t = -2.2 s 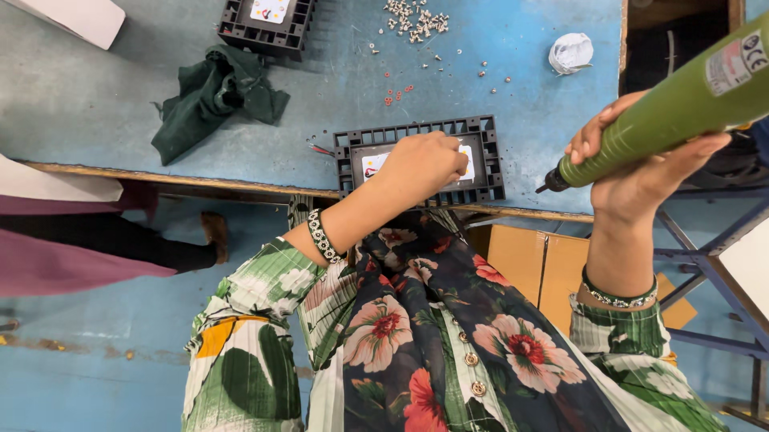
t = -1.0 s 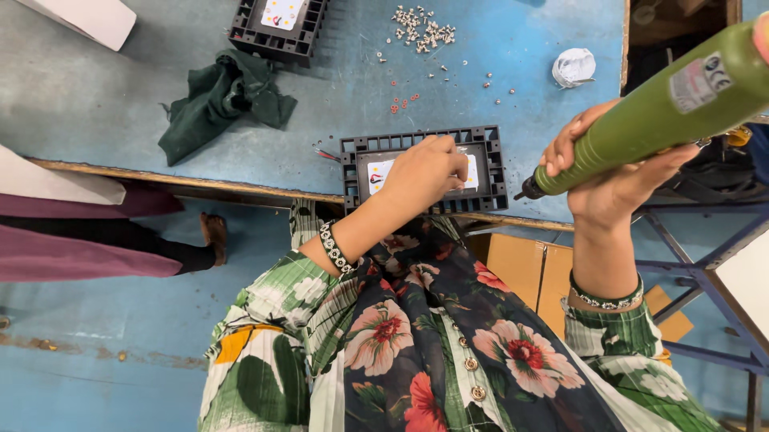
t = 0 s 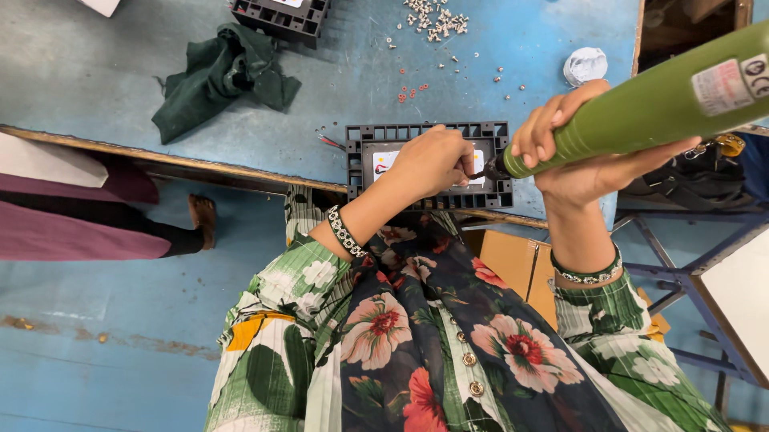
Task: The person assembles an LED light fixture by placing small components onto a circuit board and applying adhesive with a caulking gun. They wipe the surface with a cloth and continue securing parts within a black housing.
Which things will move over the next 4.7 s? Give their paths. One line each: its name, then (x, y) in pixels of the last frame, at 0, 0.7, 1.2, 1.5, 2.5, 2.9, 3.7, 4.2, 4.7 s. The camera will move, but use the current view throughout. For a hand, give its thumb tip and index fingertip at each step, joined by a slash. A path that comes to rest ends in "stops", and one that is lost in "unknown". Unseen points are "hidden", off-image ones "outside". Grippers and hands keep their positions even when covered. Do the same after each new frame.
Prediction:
green electric screwdriver: (637, 115) (615, 104) (597, 108) (628, 57) (725, 131) (711, 126) (715, 66) (633, 33) (624, 37)
left hand: (463, 184)/(463, 173) (461, 181)/(463, 169) (457, 182)/(460, 169) (450, 141)/(448, 129) (509, 77)/(513, 76) (479, 142)/(477, 138) (466, 145)/(474, 134) stops
right hand: (714, 157)/(564, 132) (674, 145)/(537, 127) (639, 157)/(515, 143) (693, 96)/(560, 103) (768, 183)/(650, 152) (756, 172)/(636, 150) outside/(629, 106) (692, 68)/(562, 79) (683, 65)/(549, 77)

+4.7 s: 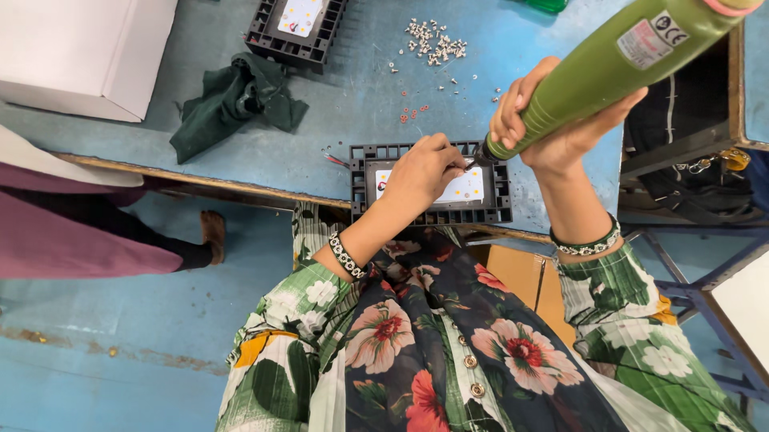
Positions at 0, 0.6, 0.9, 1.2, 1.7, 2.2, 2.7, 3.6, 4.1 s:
green electric screwdriver: (595, 77) (578, 72) (566, 68) (582, 79) (691, 76) (715, 166) (672, 174) (632, 180) (604, 166)
left hand: (462, 173)/(461, 164) (458, 177)/(464, 163) (456, 184)/(466, 162) (458, 178)/(463, 154) (456, 132)/(448, 130) (503, 88)/(508, 88) (421, 143)/(418, 135) (395, 197)/(396, 192) (397, 196)/(398, 191)
right hand: (650, 104)/(529, 111) (644, 98)/(524, 111) (638, 94)/(516, 114) (626, 114)/(517, 116) (752, 120)/(631, 113) (761, 212)/(650, 176) (730, 214)/(627, 191) (709, 208)/(603, 183) (685, 196)/(571, 171)

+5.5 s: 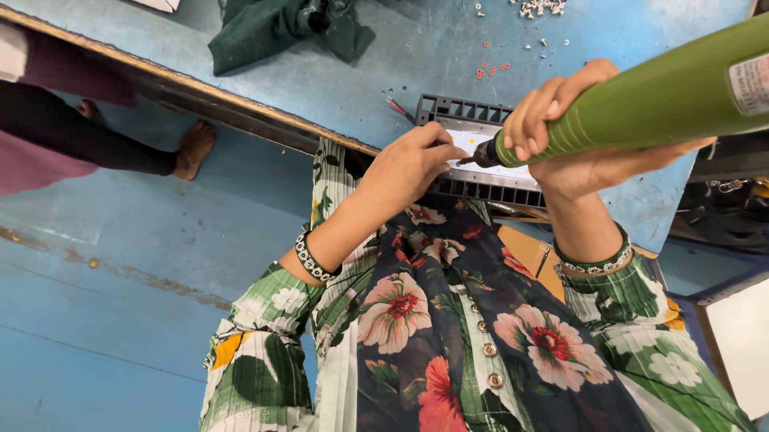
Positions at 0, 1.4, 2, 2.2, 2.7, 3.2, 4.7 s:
green electric screwdriver: (637, 108) (626, 125) outside outside outside outside (727, 176)
black finned LED light housing: (490, 156) (497, 162) (512, 162) (494, 160) stops
left hand: (447, 169)/(463, 154) (436, 141)/(420, 115) (445, 136)/(423, 108) (457, 111)/(445, 83) (573, 62)/(580, 64) (569, 80)/(565, 79) (447, 136)/(458, 121)
right hand: (727, 156)/(559, 117) (687, 172)/(548, 132) outside/(750, 118) outside outside/(735, 231) outside/(706, 214) outside/(709, 179)

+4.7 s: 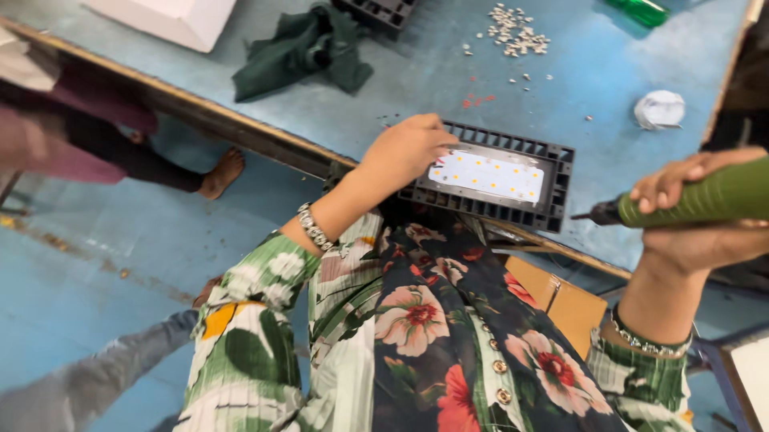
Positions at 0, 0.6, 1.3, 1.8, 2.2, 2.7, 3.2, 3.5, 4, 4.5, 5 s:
green electric screwdriver: (709, 196) (614, 58) (604, 58) (590, 59) (595, 62) (738, 101) (766, 205) (767, 229) (743, 217) (747, 208) (759, 196)
left hand: (447, 154)/(457, 141) (456, 186)/(460, 144) (458, 188)/(463, 150) (459, 180)/(463, 143) (433, 157)/(450, 130) (442, 138)/(444, 115) (585, 137)/(598, 126) (584, 116)/(589, 117) (544, 160)/(540, 153) (492, 201)/(494, 194) (486, 197)/(497, 190)
right hand: outside/(694, 199) (677, 93)/(543, 86) (657, 85)/(532, 90) (627, 84)/(511, 95) (634, 97)/(508, 97) outside/(679, 123) outside/(711, 210) outside/(708, 226) outside/(689, 221) outside/(684, 212) outside/(710, 200)

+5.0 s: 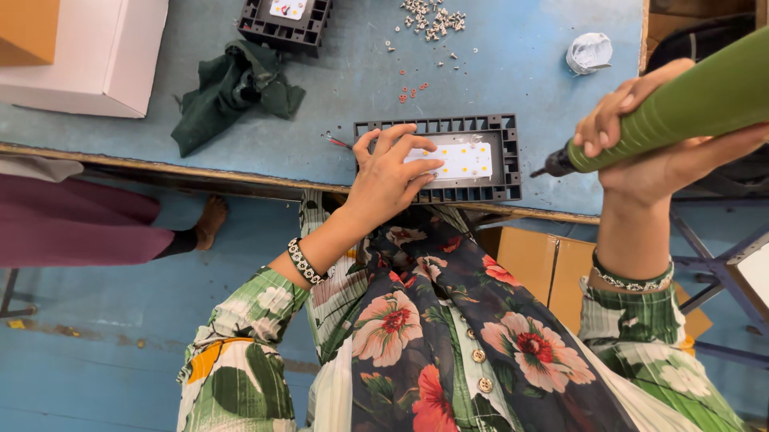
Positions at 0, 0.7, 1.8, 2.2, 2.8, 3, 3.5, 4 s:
green electric screwdriver: (685, 108) (459, 117) (357, 85) (349, 86) (375, 87) (392, 83) (537, 83) (632, 3)
left hand: (430, 179)/(438, 169) (428, 175)/(429, 167) (427, 207)/(435, 151) (427, 206)/(435, 152) (431, 206)/(436, 157) (431, 208)/(436, 161) (413, 165)/(398, 122) (373, 139)/(357, 113)
right hand: outside/(633, 127) (647, 137)/(513, 120) (600, 112)/(484, 116) (593, 126)/(483, 133) (602, 94)/(483, 111) (590, 101)/(480, 119) (692, 62)/(598, 44) (571, 132)/(562, 118)

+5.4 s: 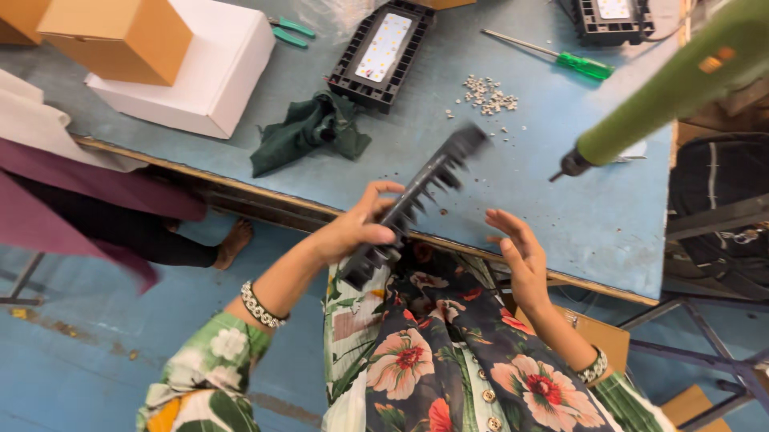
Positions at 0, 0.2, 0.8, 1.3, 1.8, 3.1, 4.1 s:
black finned LED light housing: (415, 202) (393, 208) (411, 180) (353, 92) (354, 81) (371, 58) (371, 58)
left hand: (397, 243)/(410, 190) (334, 223)/(422, 200) (355, 229)/(356, 209) (331, 122)/(319, 123) (343, 114)/(286, 106) (396, 41)/(362, 6) outside
right hand: (504, 239)/(500, 211) (508, 188)/(471, 163) (461, 139)/(446, 138) (502, 172)/(497, 160) (514, 192)/(508, 178) (493, 200)/(489, 194) unknown

